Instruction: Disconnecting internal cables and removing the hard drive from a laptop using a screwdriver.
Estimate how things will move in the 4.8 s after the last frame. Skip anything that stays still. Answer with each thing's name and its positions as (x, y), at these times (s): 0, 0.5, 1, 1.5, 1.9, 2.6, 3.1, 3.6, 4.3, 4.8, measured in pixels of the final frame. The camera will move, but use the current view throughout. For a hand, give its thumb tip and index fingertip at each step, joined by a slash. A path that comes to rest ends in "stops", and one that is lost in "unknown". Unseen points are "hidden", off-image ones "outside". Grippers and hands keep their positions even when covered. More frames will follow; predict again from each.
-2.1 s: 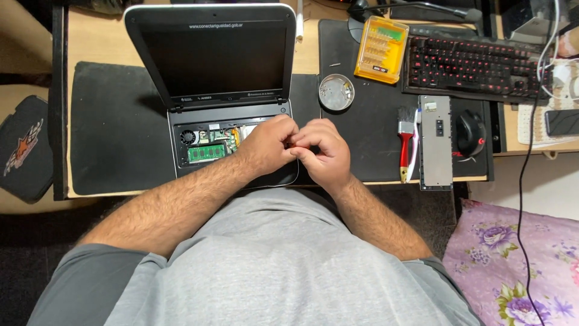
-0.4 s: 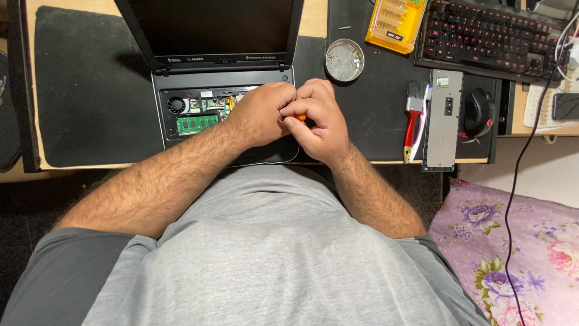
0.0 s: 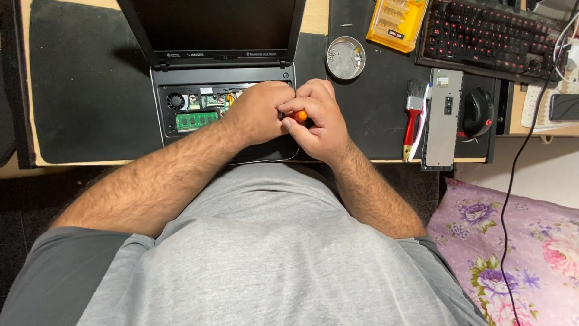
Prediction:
orange-red screwdriver: (299, 116) (302, 113) (321, 105) (338, 109) (295, 126) (361, 90) (394, 55) (386, 59) stops
left hand: (294, 121)/(283, 114) (292, 119)/(289, 114) (281, 117)/(283, 109) (286, 119)/(283, 117) (283, 120)/(279, 120) (275, 112)/(273, 116) (149, 110)/(147, 124) (164, 115)/(161, 124) (167, 117)/(165, 125) (169, 118)/(166, 125)
right hand: (283, 118)/(281, 107) (286, 115)/(284, 102) (314, 105)/(315, 91) (320, 107)/(321, 105) (282, 120)/(283, 122) (351, 84)/(349, 84) (388, 56)/(388, 56) (384, 60)/(381, 51) stops

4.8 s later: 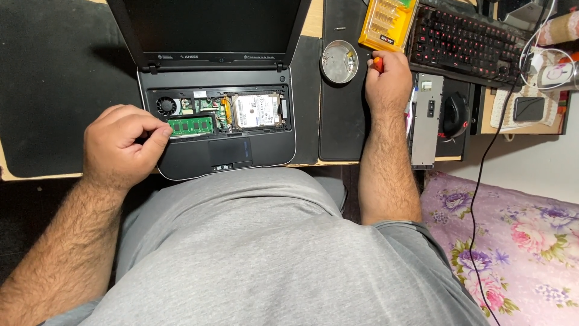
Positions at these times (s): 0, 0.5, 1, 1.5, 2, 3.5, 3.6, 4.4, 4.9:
orange-red screwdriver: (377, 63) (375, 64) (376, 63) (376, 64) (377, 65) (378, 66) (378, 67) (360, 86) (289, 113)
left hand: (165, 124)/(163, 132) (166, 123)/(163, 131) (166, 124)/(164, 131) (167, 123)/(164, 130) (167, 124)/(165, 130) (170, 125)/(169, 129) (170, 125)/(169, 129) (173, 125)/(170, 131) (217, 133)/(211, 128)
right hand: (375, 63)/(376, 54) (375, 66)/(373, 54) (375, 63)/(373, 55) (375, 65)/(374, 57) (375, 65)/(375, 57) (374, 65)/(376, 57) (375, 65)/(375, 58) (357, 84)/(354, 77) (278, 115)/(290, 113)

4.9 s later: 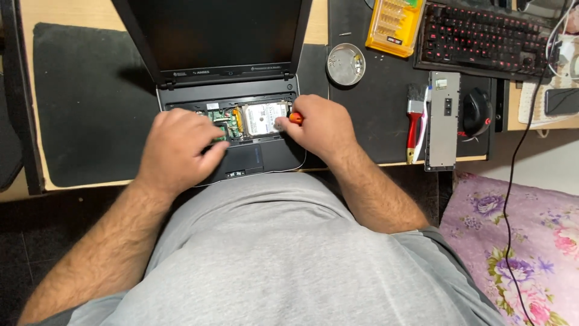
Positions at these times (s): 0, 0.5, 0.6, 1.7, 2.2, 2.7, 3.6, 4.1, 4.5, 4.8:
orange-red screwdriver: (296, 118) (298, 114) (302, 112) (292, 103) (296, 96) (295, 97) (285, 107) (281, 104) (285, 108) (288, 107)
left hand: (226, 140)/(221, 135) (240, 148)/(237, 136) (240, 148)/(238, 136) (241, 151)/(236, 133) (237, 141)/(231, 124) (234, 124)/(231, 116) (233, 125)/(237, 123) (239, 141)/(237, 128) (240, 144)/(235, 131) (239, 146)/(236, 137)
right hand: (286, 120)/(297, 117) (292, 116)/(299, 117) (292, 114)/(299, 116) (289, 109)/(278, 96) (288, 105)/(279, 94) (289, 106)/(278, 95) (276, 135)/(276, 95) (280, 142)/(274, 98) stops

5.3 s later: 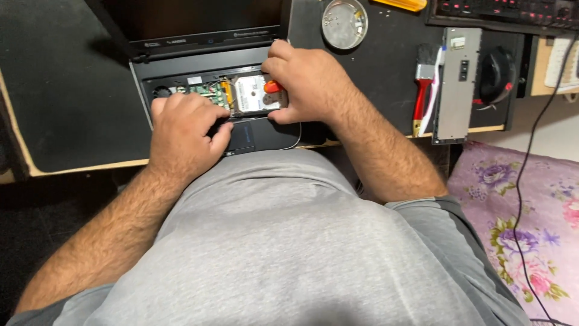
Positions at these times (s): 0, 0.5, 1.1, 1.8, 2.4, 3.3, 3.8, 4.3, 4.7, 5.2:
orange-red screwdriver: (272, 87) (325, 84) (405, 121) (482, 123) (415, 92) (373, 59) (403, 42) (397, 40) (402, 17) (395, 5)
laptop hard drive with white label: (256, 93) (295, 90) (390, 99) (476, 103) (465, 105) stops
left hand: (229, 126)/(225, 116) (227, 129)/(220, 125) (221, 132)/(214, 132) (147, 115)/(138, 120) (157, 117)/(151, 121) (166, 120)/(162, 124) stops
right hand: (272, 117)/(270, 73) (310, 116)/(307, 69) (375, 118)/(409, 104) (454, 112)/(481, 113) (399, 86)/(407, 76) (367, 65)/(368, 61) (397, 51)/(401, 55) (397, 51)/(395, 48) (396, 23)/(398, 19) (392, 13)/(396, 8)

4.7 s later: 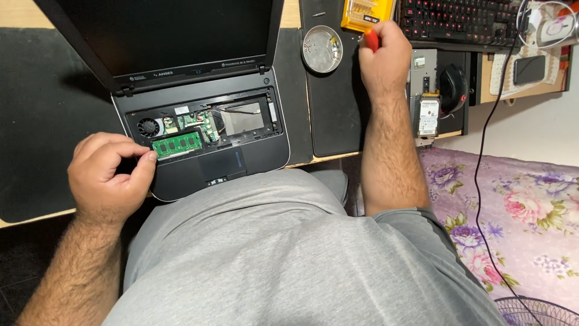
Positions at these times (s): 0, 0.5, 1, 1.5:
orange-red screwdriver: (371, 41) (364, 30) (382, 33) (352, 138)
right hand: (366, 46)/(368, 42) (362, 36)/(365, 32) (377, 38)/(374, 32) (337, 137)/(345, 132)

